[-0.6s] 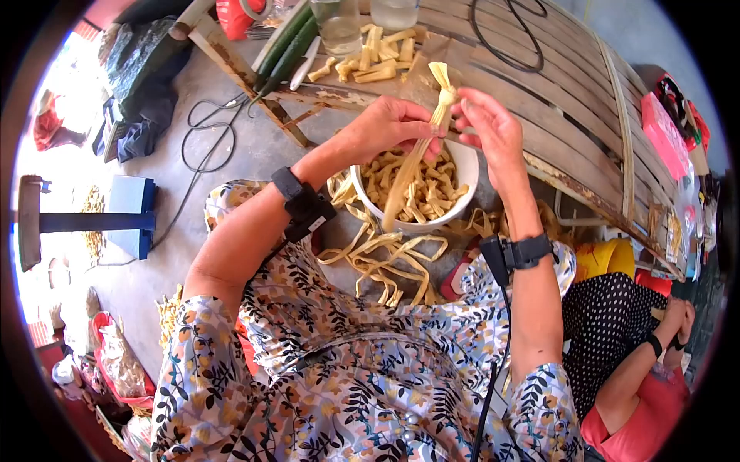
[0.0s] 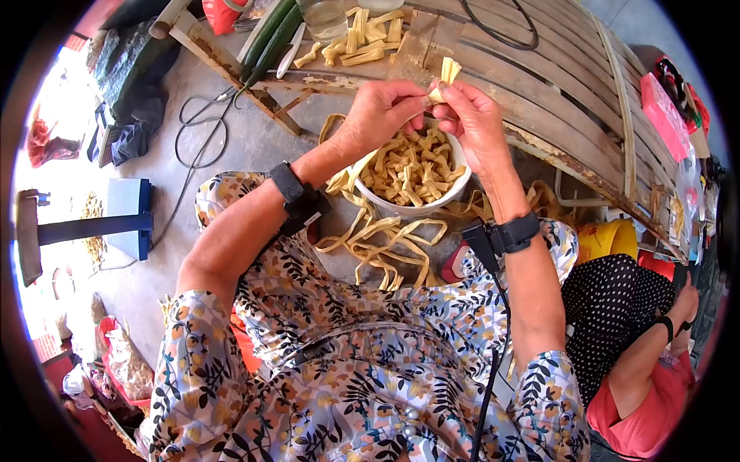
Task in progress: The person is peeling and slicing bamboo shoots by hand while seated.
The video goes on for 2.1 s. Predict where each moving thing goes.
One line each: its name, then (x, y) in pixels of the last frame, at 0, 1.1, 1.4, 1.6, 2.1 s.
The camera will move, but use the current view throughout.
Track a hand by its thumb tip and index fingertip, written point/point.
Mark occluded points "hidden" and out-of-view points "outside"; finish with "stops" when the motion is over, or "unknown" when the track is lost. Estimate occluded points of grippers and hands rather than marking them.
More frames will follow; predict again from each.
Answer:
left hand: (425, 100)/(428, 106) (422, 104)/(428, 107) (432, 112)/(435, 94) (435, 113)/(445, 90) (433, 87)/(440, 76)
right hand: (444, 89)/(435, 86) (444, 94)/(440, 95) (447, 89)/(444, 95) (455, 84)/(448, 93) (454, 80)/(450, 84)

